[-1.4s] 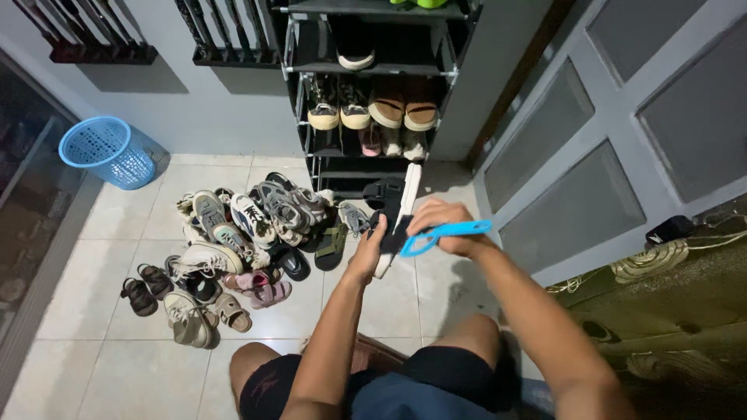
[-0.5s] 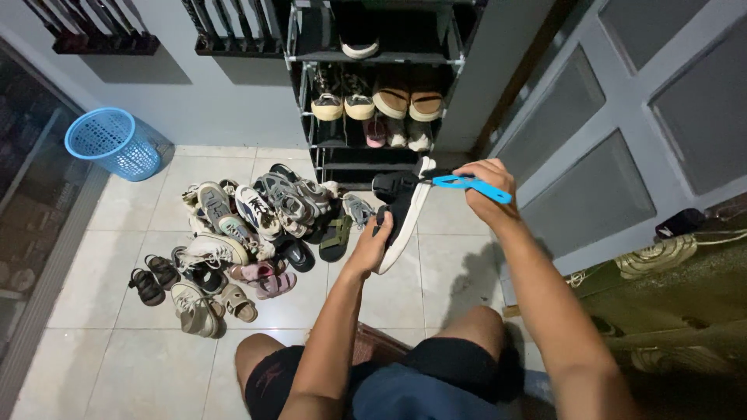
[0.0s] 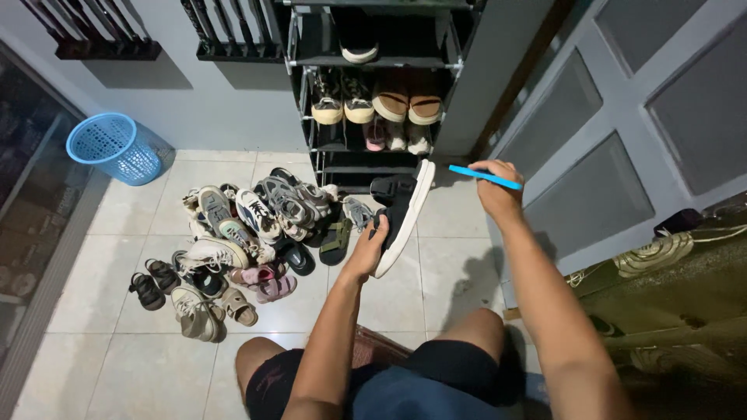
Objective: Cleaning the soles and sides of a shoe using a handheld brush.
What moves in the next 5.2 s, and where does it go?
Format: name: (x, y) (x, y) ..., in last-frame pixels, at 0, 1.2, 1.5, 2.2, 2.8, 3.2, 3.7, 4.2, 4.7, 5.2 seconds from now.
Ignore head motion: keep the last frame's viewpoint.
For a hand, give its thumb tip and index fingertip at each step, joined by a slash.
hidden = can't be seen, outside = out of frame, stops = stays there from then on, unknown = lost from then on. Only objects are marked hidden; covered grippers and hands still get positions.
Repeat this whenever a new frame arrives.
black sandal with white sole: (402, 215) (401, 213) (400, 213) (402, 213) (400, 215) (403, 215) (388, 212) (383, 215) (393, 218) (384, 215)
blue handheld brush: (477, 175) (451, 212) (453, 185) (473, 176) (445, 177) (488, 166) (470, 173) (461, 193) (462, 168) (471, 188)
left hand: (383, 218)/(391, 216) (380, 215)/(385, 220) (378, 219)/(384, 221) (373, 218)/(382, 217) (371, 216)/(382, 215) (364, 214)/(389, 222) (347, 214)/(385, 216) (345, 216)/(383, 216) (354, 217)/(394, 220) (348, 216)/(386, 212)
right hand: (480, 173)/(470, 168) (445, 201)/(433, 198) (461, 184)/(449, 178) (474, 178)/(464, 168) (447, 177)/(440, 173) (472, 172)/(470, 160) (460, 175)/(457, 163) (455, 195)/(451, 187) (449, 173)/(444, 159) (461, 189)/(459, 175)

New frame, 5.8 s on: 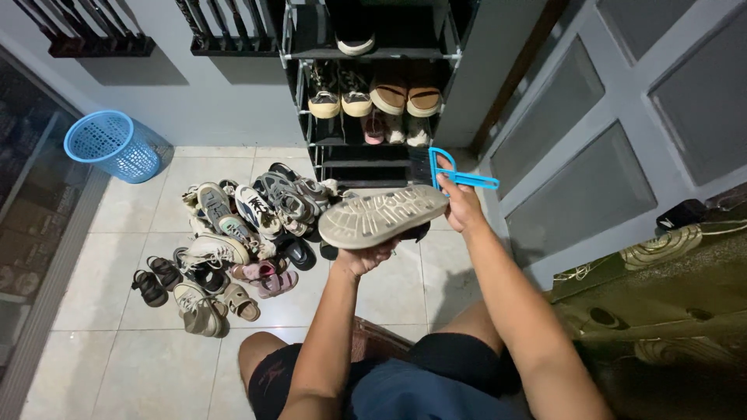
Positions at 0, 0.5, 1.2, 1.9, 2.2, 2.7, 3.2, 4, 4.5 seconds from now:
black sandal with white sole: (383, 219) (366, 196) (344, 199) (337, 195) (355, 194) (377, 191) (370, 191) (367, 190) (378, 189)
blue handheld brush: (449, 174) (445, 190) (444, 208) (440, 206) (451, 190) (436, 213) (421, 224) (412, 233) (417, 245)
left hand: (359, 214)/(394, 221) (402, 214)/(396, 219) (379, 206)/(379, 219) (370, 204)/(364, 214) (374, 210)/(371, 205) (386, 211)/(375, 197) (363, 212)/(380, 198) (356, 205)/(373, 196) (369, 202)/(381, 205)
right hand: (438, 177)/(434, 156) (426, 194)/(435, 171) (433, 213)/(431, 204) (429, 211)/(429, 205) (438, 192)/(437, 179) (426, 207)/(426, 190) (409, 218)/(412, 204) (400, 232)/(399, 220) (404, 243)/(396, 235)

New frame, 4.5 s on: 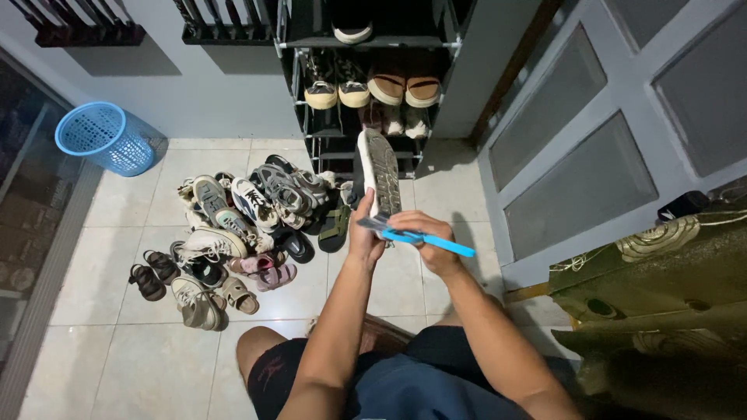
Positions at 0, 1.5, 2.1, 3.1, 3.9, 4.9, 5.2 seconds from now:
blue handheld brush: (416, 237) (422, 220) (414, 246) (439, 214) (443, 217) (443, 217) (422, 223)
left hand: (367, 194)/(379, 197) (352, 194)/(374, 191) (351, 190)/(378, 185) (349, 193)/(376, 182) (351, 197)/(378, 184) (353, 197)/(379, 187) (363, 197)/(384, 200)
right hand: (403, 234)/(394, 226) (415, 225)/(410, 214) (408, 242)/(396, 237) (431, 217)/(427, 206) (442, 216)/(437, 204) (433, 220)/(431, 206) (413, 223)/(411, 210)

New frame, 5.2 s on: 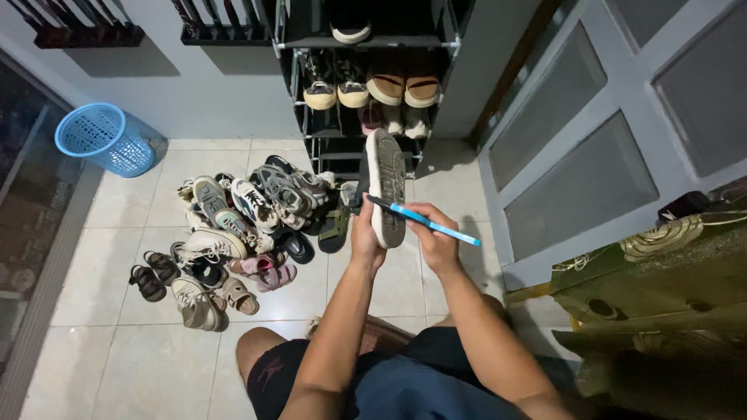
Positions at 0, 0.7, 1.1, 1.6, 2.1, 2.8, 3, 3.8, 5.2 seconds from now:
black sandal with white sole: (382, 188) (379, 184) (385, 187) (381, 185) (383, 185) (383, 180) (387, 180) (393, 181) (396, 183)
blue handheld brush: (423, 219) (426, 209) (444, 206) (446, 210) (462, 186) (451, 199) (449, 200) (460, 181) (468, 173)
left hand: (364, 194)/(385, 197) (360, 195)/(382, 193) (371, 197)/(386, 189) (378, 201)/(386, 196) (379, 199)/(387, 208) (381, 200)/(382, 193) (384, 199)/(384, 192) (387, 202)/(389, 194) (374, 198)/(387, 188)
right hand: (413, 219)/(411, 207) (419, 213)/(415, 202) (428, 205)/(430, 192) (430, 210)/(429, 196) (447, 184)/(454, 179) (439, 198)/(452, 190) (433, 198)/(444, 190) (445, 179)/(458, 174) (455, 169)/(465, 165)

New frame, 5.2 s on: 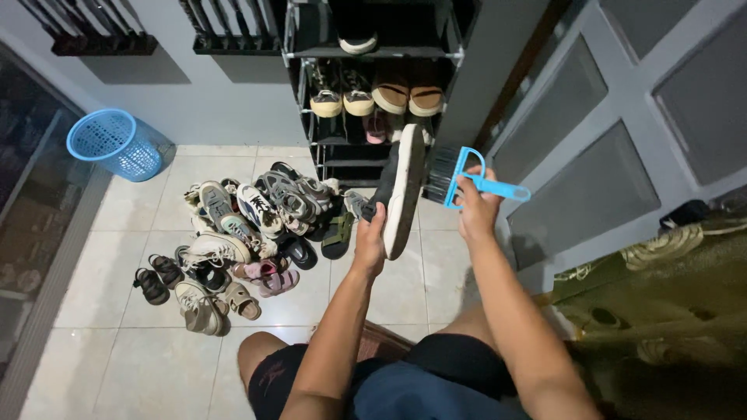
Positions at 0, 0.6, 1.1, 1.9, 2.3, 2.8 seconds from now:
black sandal with white sole: (399, 190) (378, 193) (378, 190) (387, 197) stops
blue handheld brush: (470, 182) (436, 216) (413, 242) (434, 223) (436, 225) (453, 210)
left hand: (377, 205)/(390, 196) (346, 199)/(377, 190) (346, 200)/(377, 194) (354, 204)/(385, 200) (366, 207)/(391, 206) (364, 205)/(387, 204)
right hand: (457, 178)/(467, 174) (441, 222)/(430, 217) (413, 239)/(406, 239) (432, 226)/(426, 220) (425, 216)/(432, 213) (442, 208)/(447, 205)

